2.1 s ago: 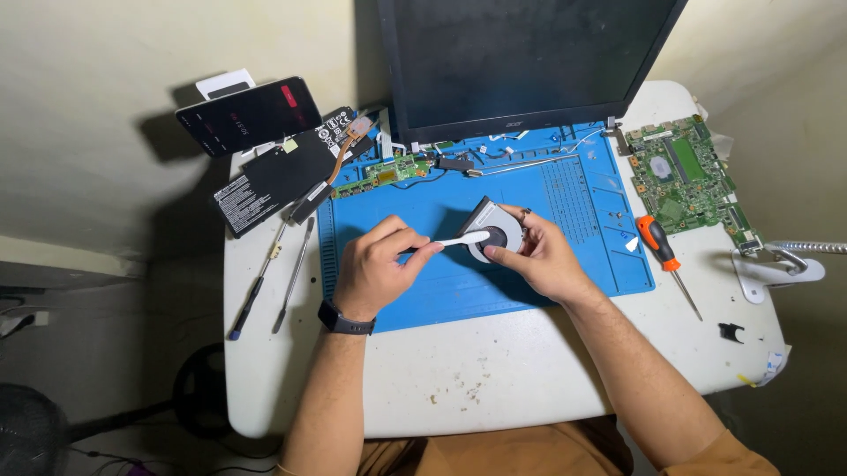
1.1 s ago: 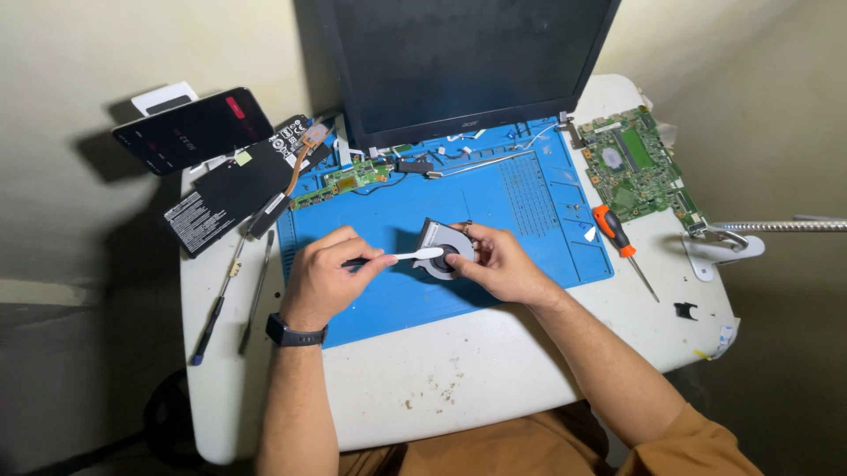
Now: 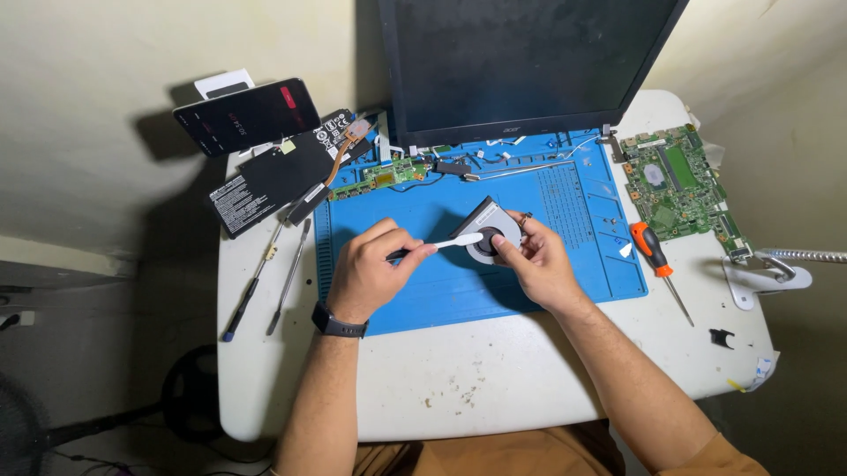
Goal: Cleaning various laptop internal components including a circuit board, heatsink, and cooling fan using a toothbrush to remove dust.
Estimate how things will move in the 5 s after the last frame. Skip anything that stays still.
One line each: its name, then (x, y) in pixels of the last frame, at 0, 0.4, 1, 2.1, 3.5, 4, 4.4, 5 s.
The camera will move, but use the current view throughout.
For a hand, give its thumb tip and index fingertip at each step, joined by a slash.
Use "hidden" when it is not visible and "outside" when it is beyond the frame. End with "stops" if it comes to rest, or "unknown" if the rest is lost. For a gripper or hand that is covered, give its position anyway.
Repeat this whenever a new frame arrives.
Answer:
silver laptop cooling fan: (488, 234) (487, 232) (483, 236) (492, 228) (500, 227) (502, 220) (500, 225) (488, 229)
right hand: (493, 237)/(490, 213) (486, 248)/(494, 212) (476, 252)/(487, 215) (483, 242)/(498, 208) (487, 241)/(504, 215) (500, 231)/(506, 206) (490, 238)/(504, 209) (485, 243)/(491, 214)

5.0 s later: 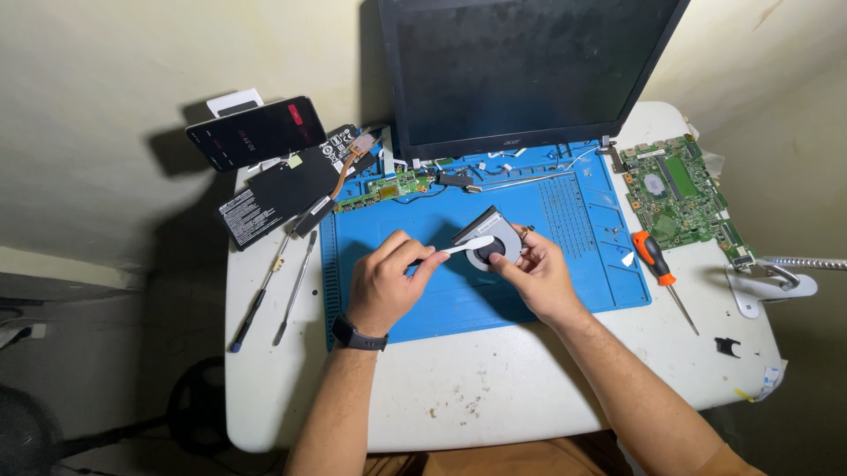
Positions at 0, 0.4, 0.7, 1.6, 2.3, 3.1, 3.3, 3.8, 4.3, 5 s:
white and black toothbrush: (433, 257) (437, 255) (441, 256) (432, 256) (446, 260) (428, 258) (442, 257) (438, 257) (434, 256) (449, 264)
silver laptop cooling fan: (488, 241) (490, 239) (490, 243) (499, 234) (490, 246) (505, 232) (492, 241) (485, 242) (499, 234) (494, 250)
right hand: (486, 255)/(492, 226) (485, 259)/(495, 225) (480, 261)/(491, 229) (494, 252)/(504, 219) (476, 262)/(489, 233) (496, 249)/(508, 218) (480, 259)/(492, 228) (485, 255)/(487, 229) (489, 251)/(502, 220) (481, 262)/(496, 241)

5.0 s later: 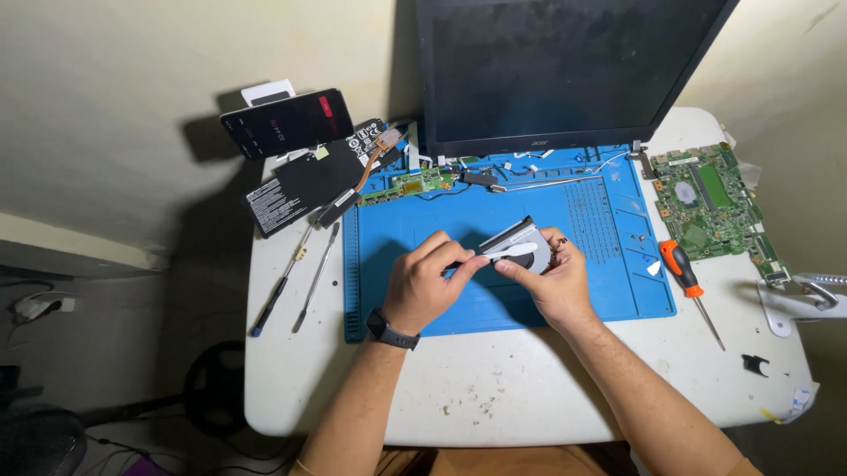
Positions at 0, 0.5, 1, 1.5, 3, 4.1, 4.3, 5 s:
white and black toothbrush: (474, 260) (456, 252) (465, 252) (461, 268) (454, 249) (427, 240) (455, 234) (481, 239)
silver laptop cooling fan: (517, 250) (533, 227) (525, 237) (517, 243) (514, 248) (492, 246) (508, 233) (519, 233)
left hand: (482, 257)/(464, 263) (468, 251)/(449, 256) (475, 250)/(456, 256) (476, 262)/(460, 266) (459, 245)/(443, 256) (466, 242)/(458, 243) (448, 234)/(458, 230) (475, 248)/(492, 233)
right hand: (504, 262)/(521, 240) (533, 244)/(543, 218) (510, 251)/(529, 224) (523, 246)/(523, 232) (520, 251)/(520, 232) (494, 256)/(494, 233) (515, 243)/(521, 222) (522, 242)/(534, 219)

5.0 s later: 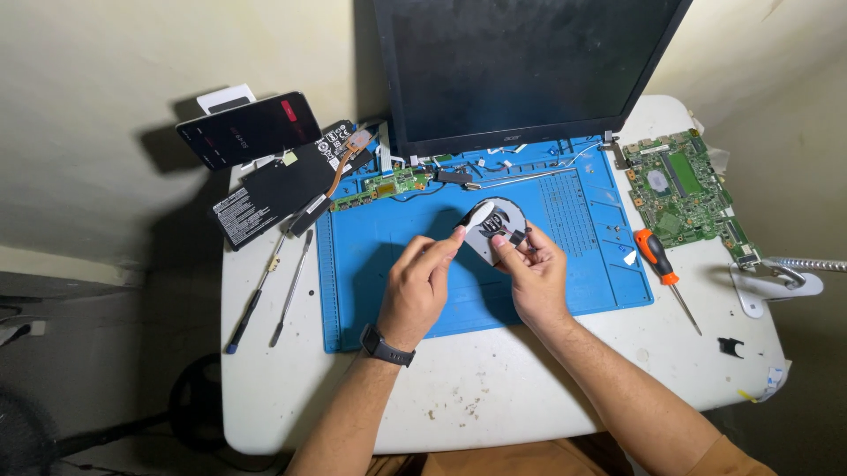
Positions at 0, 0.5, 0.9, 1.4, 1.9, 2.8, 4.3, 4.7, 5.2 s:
white and black toothbrush: (454, 239) (456, 237) (418, 242) (419, 246) (410, 243) (433, 252) (421, 250) (429, 256) (412, 248)
silver laptop cooling fan: (494, 230) (485, 234) (488, 241) (476, 262) (486, 235) (487, 230) (488, 259) (483, 269) (489, 259)
left hand: (448, 250)/(465, 233) (449, 249)/(466, 233) (409, 242)/(446, 232) (418, 245)/(449, 247) (408, 242)/(440, 243) (424, 252)/(460, 248) (419, 250)/(452, 243) (424, 255)/(456, 259) (410, 249)/(443, 244)
right hand: (497, 239)/(508, 215) (489, 247)/(498, 222) (489, 252)/(492, 224) (481, 272)/(473, 246) (505, 229)/(491, 226) (509, 229)/(498, 220) (506, 238)/(496, 260) (495, 247)/(494, 272) (513, 236)/(508, 266)

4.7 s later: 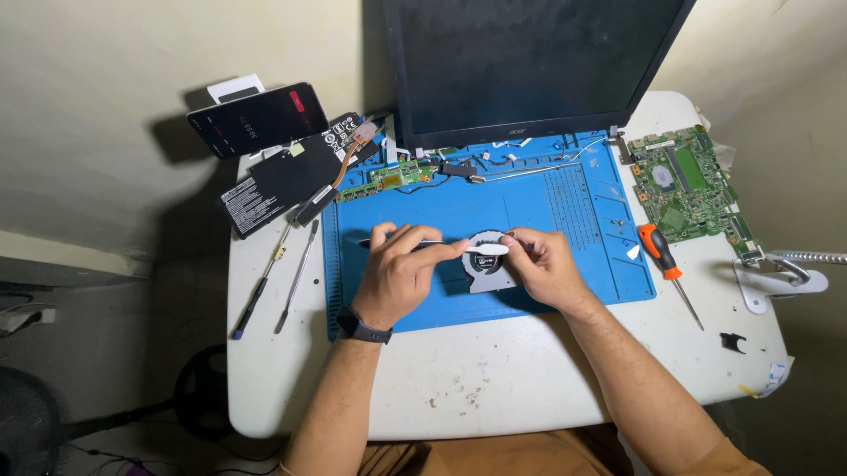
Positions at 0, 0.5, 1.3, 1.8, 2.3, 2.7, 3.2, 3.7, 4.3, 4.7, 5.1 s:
white and black toothbrush: (435, 246) (419, 238) (452, 251) (451, 236) (466, 232) (463, 232) (434, 241) (417, 237) (431, 235) (428, 239) (435, 235)
silver laptop cooling fan: (488, 260) (495, 251) (511, 224) (502, 226) (500, 220) (493, 229) (493, 251) (499, 243) (487, 245) (474, 239) (508, 232)
left hand: (431, 245)/(463, 250) (417, 239)/(450, 235) (440, 252)/(482, 245) (443, 244)/(466, 228) (472, 249)/(475, 220) (466, 245)/(474, 221) (433, 242)/(464, 237) (417, 236)/(447, 234) (447, 241)/(448, 234) (460, 243)/(453, 227) (441, 230)/(454, 212)
right hand: (501, 238)/(500, 264) (519, 229)/(513, 258) (547, 212)/(528, 238) (529, 219)/(514, 220) (520, 222)/(513, 211) (512, 225)/(501, 220) (512, 224)/(509, 260) (524, 216)/(514, 250) (496, 247)/(494, 247) (504, 243)/(498, 212) (497, 233)/(503, 227)

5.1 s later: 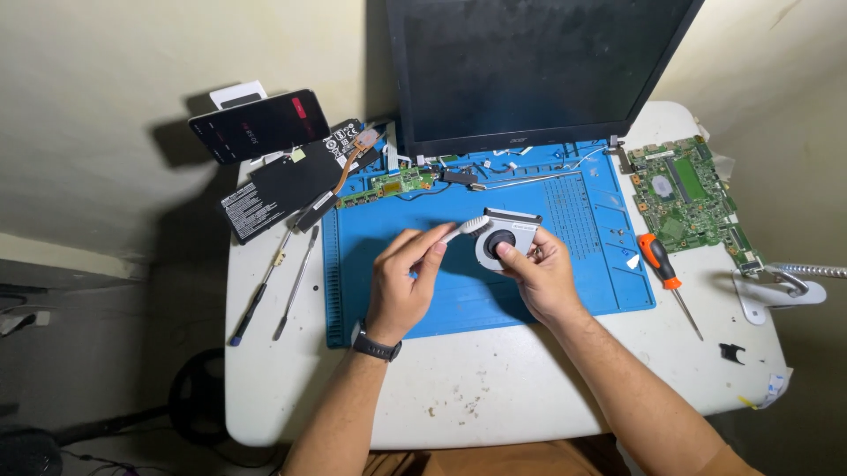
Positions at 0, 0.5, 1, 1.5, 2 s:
white and black toothbrush: (434, 245) (433, 247) (409, 239) (443, 251) (414, 239)
silver laptop cooling fan: (507, 242) (503, 245) (500, 244) (486, 245) (432, 232)
left hand: (440, 240)/(454, 222) (441, 244)/(453, 229) (413, 235)/(427, 220) (484, 274)/(453, 237) (440, 259)/(421, 231)
right hand: (497, 242)/(503, 236) (494, 245)/(501, 240) (490, 244)/(496, 239) (500, 246)/(492, 247) (485, 273)/(455, 247)

